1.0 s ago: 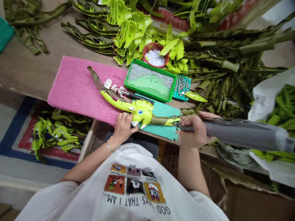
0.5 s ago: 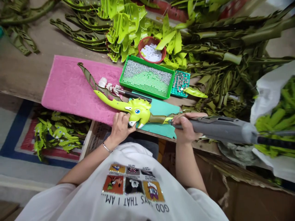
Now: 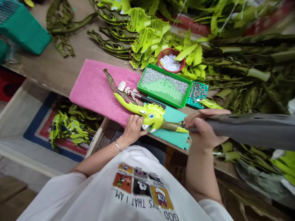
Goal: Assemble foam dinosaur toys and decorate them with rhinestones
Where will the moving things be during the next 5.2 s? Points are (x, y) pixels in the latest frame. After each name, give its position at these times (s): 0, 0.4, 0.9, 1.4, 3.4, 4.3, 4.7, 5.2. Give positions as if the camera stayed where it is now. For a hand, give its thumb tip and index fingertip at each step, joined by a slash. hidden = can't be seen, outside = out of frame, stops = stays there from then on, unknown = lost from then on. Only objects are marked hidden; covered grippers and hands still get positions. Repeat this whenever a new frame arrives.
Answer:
lime and olive dinosaur bow toy: (151, 117) (147, 120) (143, 119) (144, 119) (142, 120) (148, 114) (152, 116) (142, 113)
gray electric screwdriver: (247, 130) (165, 88) (172, 89) (180, 95) hidden (206, 75) (197, 75) (218, 74)
left hand: (147, 126)/(144, 119) (148, 129)/(143, 120) (133, 114)/(131, 108) (134, 114)/(135, 115) (130, 104)/(125, 104) (142, 119)/(134, 107) (150, 131)/(151, 105) (144, 128)/(145, 105)
right hand: (193, 119)/(198, 113) (133, 92)/(138, 89) (136, 94)/(141, 90) (139, 99)/(145, 94) unknown

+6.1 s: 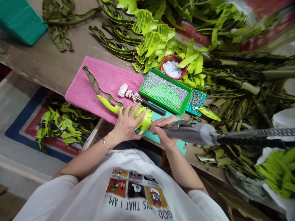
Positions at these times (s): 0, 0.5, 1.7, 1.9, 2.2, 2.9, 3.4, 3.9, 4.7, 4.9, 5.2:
lime and olive dinosaur bow toy: (143, 118) (132, 113) (130, 110) (129, 110) (129, 110) (129, 110) (128, 110) stops
gray electric screwdriver: (189, 133) (234, 103) (215, 118) (209, 117) (194, 113) (214, 90) (212, 87) (250, 132) (214, 121) (230, 114) (243, 103)
left hand: (141, 132)/(145, 111) (131, 126)/(134, 103) (148, 124)/(151, 115) (149, 124)/(151, 115) (148, 124)/(151, 115) (148, 123)/(151, 114) (148, 124)/(157, 114) (154, 127)/(165, 120) (152, 126)/(166, 121) (145, 123)/(160, 115) (112, 109)/(122, 97)
right hand: (153, 128)/(160, 126) (193, 94)/(196, 92) (176, 113)/(180, 109) (173, 111)/(177, 109) (159, 116)/(164, 113) (189, 85)/(188, 88) (188, 83)/(188, 86) (201, 119)/(206, 117) (177, 121)/(182, 119) (188, 114)/(190, 108) (195, 101)/(201, 95)

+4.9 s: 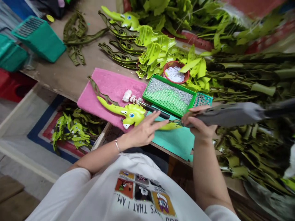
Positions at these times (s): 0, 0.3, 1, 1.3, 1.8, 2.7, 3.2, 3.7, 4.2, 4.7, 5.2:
lime and olive dinosaur bow toy: (134, 115) (133, 116) (94, 136) (99, 125) (100, 125) (102, 125) (96, 128) (95, 128) (104, 115) (118, 97) (121, 99)
gray electric screwdriver: (226, 115) (237, 103) (198, 90) (180, 88) (155, 66) stops
black-handled hammer with cloth-wrapped head: (145, 106) (145, 106) (145, 106) (145, 106) (143, 106) (116, 119) (126, 106) (128, 93) (137, 100) (139, 103) (139, 103)
left hand: (148, 127)/(162, 118) (117, 113)/(126, 102) (84, 140)/(82, 127) (94, 134)/(89, 121) (95, 137)/(88, 122) (96, 138)/(89, 122) (88, 141)/(83, 125) (92, 137)/(85, 123) unknown
right hand: (189, 117)/(192, 111) (194, 104)/(200, 97) (170, 92)/(178, 89) (159, 99)/(174, 95) (147, 110)/(146, 103) (122, 122)/(113, 114) (128, 112)/(124, 103) (128, 99)/(127, 90) (145, 102)/(139, 99) (175, 73)/(171, 75) (173, 71)/(170, 71)

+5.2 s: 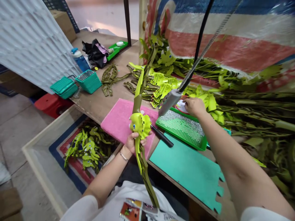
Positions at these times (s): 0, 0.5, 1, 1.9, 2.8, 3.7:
lime and olive dinosaur bow toy: (139, 125) (137, 130) (126, 133) (125, 136) (117, 142) (120, 151)
black-handled hammer with cloth-wrapped head: (155, 131) (155, 131) (155, 131) (155, 131) (155, 131) (136, 146)
left hand: (140, 134)/(147, 133) (145, 142)/(143, 143) (137, 146)/(125, 132) (134, 147)/(123, 133) (119, 151)/(110, 137) (112, 157)/(119, 144)
right hand: (185, 103)/(182, 103) (171, 123)/(169, 122) (128, 150)/(132, 145) (120, 156)/(132, 147) (134, 144)/(136, 142) (143, 152)/(136, 143)

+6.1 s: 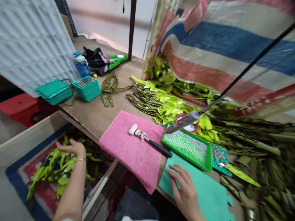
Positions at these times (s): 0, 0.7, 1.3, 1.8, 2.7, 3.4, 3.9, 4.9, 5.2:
open half of a dinosaur toy with olive limb: hidden hidden (161, 82) (144, 130) (193, 183) (191, 179) (190, 181) (197, 185) (196, 184)
left hand: (80, 128)/(72, 125) (154, 104)/(159, 101) (158, 91)/(155, 79) (148, 127)/(142, 110) (181, 181)/(189, 176) (180, 179)/(186, 172) (179, 181)/(186, 175) (190, 191)/(195, 187) (191, 192)/(196, 185)
right hand: (171, 175)/(166, 171) (200, 196)/(196, 189) (228, 192)/(221, 185) (221, 163)/(218, 158) (208, 195)/(206, 190) (216, 190)/(217, 187) (199, 196)/(201, 193) (192, 199)/(192, 184) (194, 198)/(190, 182)

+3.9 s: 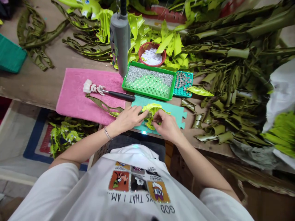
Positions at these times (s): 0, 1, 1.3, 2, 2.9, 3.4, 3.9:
left hand: (141, 117)/(146, 112) (144, 121)/(148, 117) (145, 122)/(150, 116) (145, 118)/(149, 115) (144, 121)/(153, 106) (143, 125)/(155, 120) (143, 126)/(152, 124)
right hand: (154, 122)/(155, 119) (146, 126)/(146, 116) (150, 125)/(147, 115) (152, 121)/(150, 114) (152, 123)/(151, 115) (152, 125)/(153, 118) (155, 130)/(153, 128)

